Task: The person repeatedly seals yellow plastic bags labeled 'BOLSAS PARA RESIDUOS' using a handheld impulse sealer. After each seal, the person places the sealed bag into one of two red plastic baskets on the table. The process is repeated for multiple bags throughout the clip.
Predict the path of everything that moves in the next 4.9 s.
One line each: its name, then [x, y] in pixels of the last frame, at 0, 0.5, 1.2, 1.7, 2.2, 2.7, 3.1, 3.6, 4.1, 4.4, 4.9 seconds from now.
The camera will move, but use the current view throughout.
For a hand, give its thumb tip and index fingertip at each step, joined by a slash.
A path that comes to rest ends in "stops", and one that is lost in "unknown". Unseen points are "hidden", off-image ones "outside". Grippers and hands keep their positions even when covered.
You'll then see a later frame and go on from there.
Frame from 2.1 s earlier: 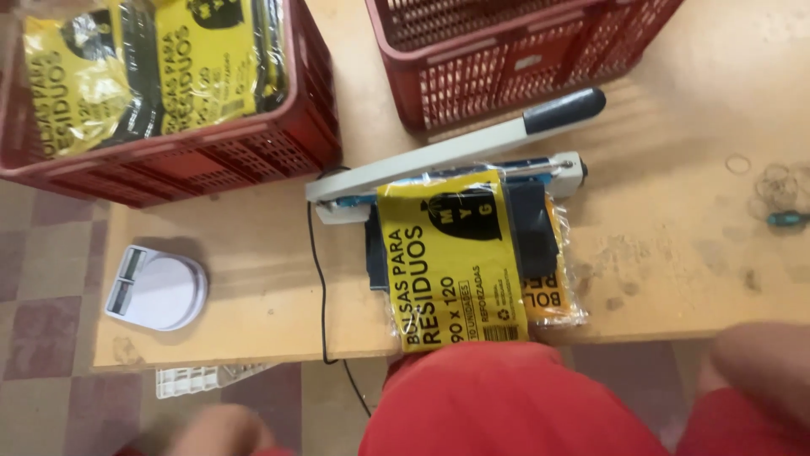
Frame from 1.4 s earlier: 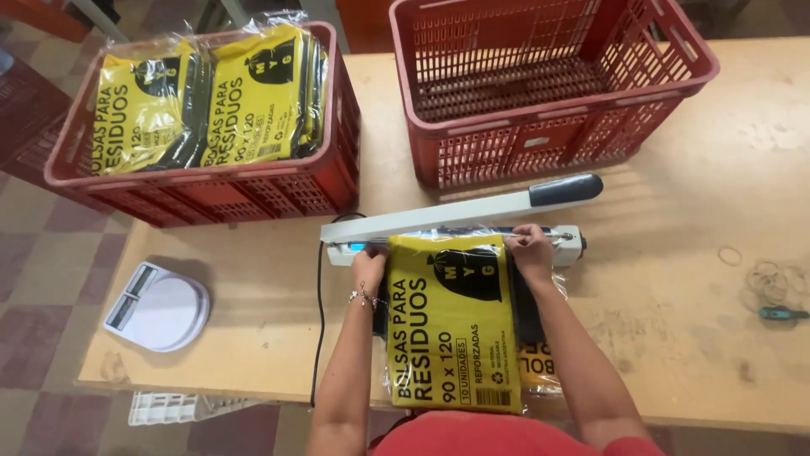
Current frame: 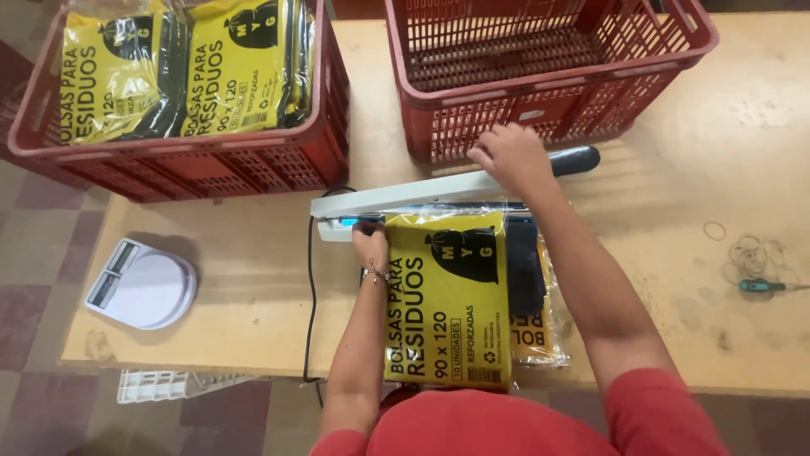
yellow pack of trash bags: [448, 299] [446, 302] [446, 300] [446, 296] [445, 296] [444, 294] [443, 292] [450, 302] [466, 329] [466, 326] [464, 323]
left hand: [382, 223]/[375, 224] [380, 225]/[372, 227] [405, 242]/[391, 255] [404, 238]/[389, 248] [406, 238]/[390, 247] [406, 238]/[387, 247] [404, 237]/[386, 245] [410, 258]/[405, 253] [396, 266]/[399, 263] [390, 263]/[389, 267] [390, 268]/[390, 270]
right hand: [467, 152]/[484, 150] [464, 191]/[480, 190] [465, 192]/[486, 193] [462, 195]/[483, 198] [464, 196]/[484, 197] [464, 194]/[483, 195] [464, 186]/[480, 184] [500, 229]/[519, 207] [541, 247]/[531, 251] [538, 250]/[540, 250] [553, 258]/[540, 255]

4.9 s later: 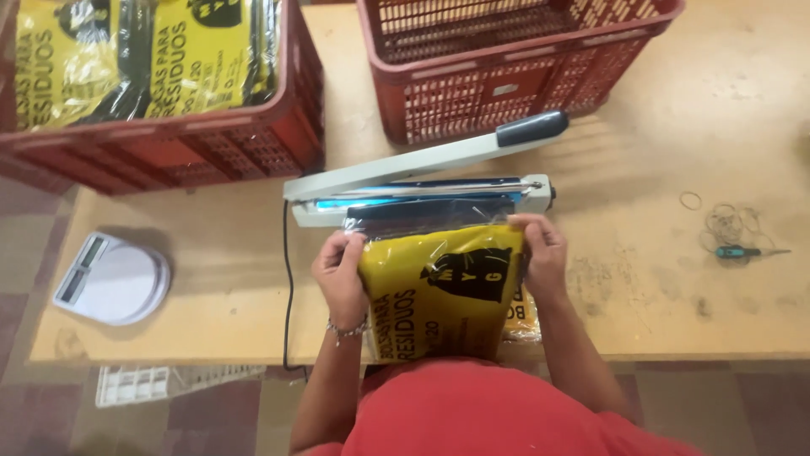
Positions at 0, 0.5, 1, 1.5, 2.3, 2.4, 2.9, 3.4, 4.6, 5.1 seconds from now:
yellow pack of trash bags: [439, 291] [440, 288] [677, 329] outside [447, 65] stops
yellow pack of trash bags: [200, 48] [200, 48] [200, 48] [200, 48] [200, 48] [200, 48] [205, 45] [404, 57] [443, 286] [431, 293]
red plastic basket: [506, 48] [506, 48] [484, 4] [511, 48] [538, 54] stops
left hand: [362, 237]/[361, 239] [410, 208]/[405, 210] [483, 67]/[460, 57] [467, 90]/[449, 85] [319, 57]/[321, 52] [265, 65]/[266, 51] [236, 37]/[237, 53] [361, 188]/[367, 175] [375, 217]/[385, 230] [366, 207]/[369, 202]
right hand: [526, 223]/[514, 221] [488, 314]/[489, 293] [689, 348]/[701, 343] outside outside outside [509, 148]/[484, 130] [474, 157]/[432, 69] [493, 228]/[490, 226] [481, 199]/[478, 195]

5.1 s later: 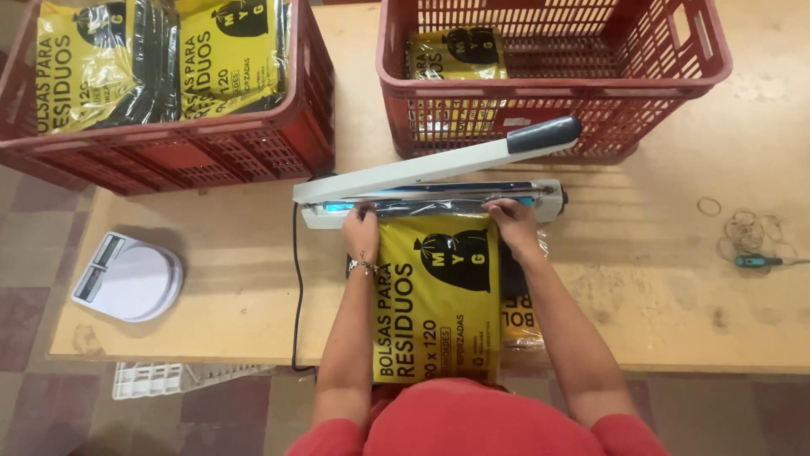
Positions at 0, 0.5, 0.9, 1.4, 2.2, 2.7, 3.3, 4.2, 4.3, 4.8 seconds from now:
yellow pack of trash bags: [437, 298] [434, 290] [439, 284] [439, 283] [431, 279] [430, 277] [430, 278] stops
left hand: [372, 211]/[376, 206] [373, 214]/[370, 212] [366, 210]/[370, 207] [366, 209]/[364, 202] [380, 215]/[370, 221] [389, 221]/[377, 231] [389, 224]/[377, 228] [398, 227]/[376, 229] [398, 228]/[374, 228] [397, 241]/[387, 230]
right hand: [488, 204]/[485, 200] [493, 202]/[507, 204] [489, 187]/[489, 186] [448, 154]/[460, 153] [437, 176]/[457, 182] [442, 181]/[460, 187] [444, 182]/[461, 187] [444, 174]/[460, 183] [442, 172]/[457, 181] [429, 178]/[431, 164]

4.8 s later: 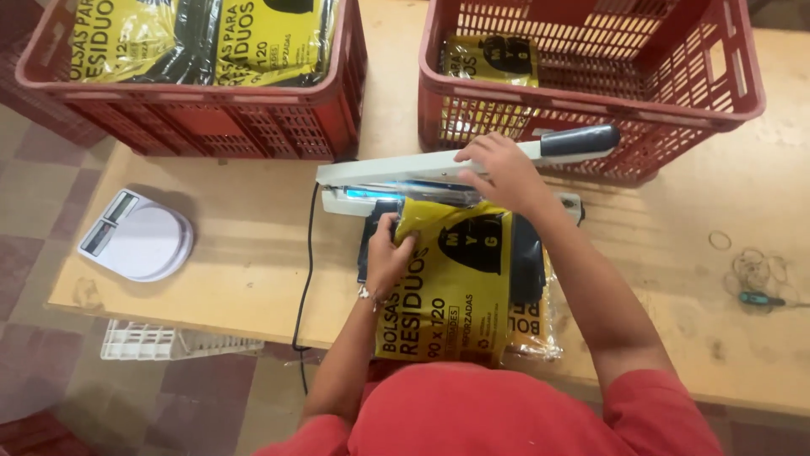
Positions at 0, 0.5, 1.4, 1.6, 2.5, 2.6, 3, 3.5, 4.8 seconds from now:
yellow pack of trash bags: [445, 281] [445, 298] [443, 292] [441, 291] [437, 289] [437, 254] outside [523, 9] [501, 71]
yellow pack of trash bags: [124, 30] [124, 30] [124, 30] [124, 30] [124, 30] [124, 30] [124, 30] [124, 30] [155, 25]
left hand: [415, 235]/[406, 223] [401, 253]/[403, 245] [374, 229]/[376, 229] [374, 229]/[375, 228] [351, 225]/[339, 238] [290, 217]/[277, 220] [236, 303]/[228, 294] [169, 316]/[167, 314] [183, 69]/[186, 76]
right hand: [456, 176]/[459, 163] [469, 228]/[473, 235] [513, 219]/[507, 218] [515, 225]/[509, 210] [482, 309]/[484, 295] [505, 272]/[513, 247] outside [589, 3]/outside [421, 254]/[412, 248]

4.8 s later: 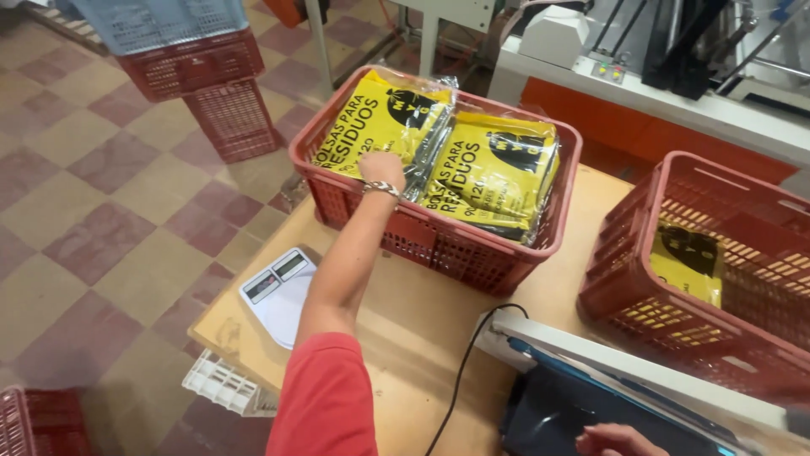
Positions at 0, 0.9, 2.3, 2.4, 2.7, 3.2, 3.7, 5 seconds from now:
yellow pack of trash bags: [382, 127] [382, 119] outside outside outside outside outside outside
left hand: [390, 167]/[387, 170] [402, 127]/[404, 136] outside outside [541, 371]/[539, 376] [529, 357]/[526, 350] [537, 357]/[532, 342] [533, 347]/[526, 345]
right hand: [591, 446]/[576, 431] [574, 418]/[550, 393] outside outside [693, 437]/[686, 431] [682, 420]/[694, 426] [669, 409]/[678, 410] [665, 402]/[666, 403]

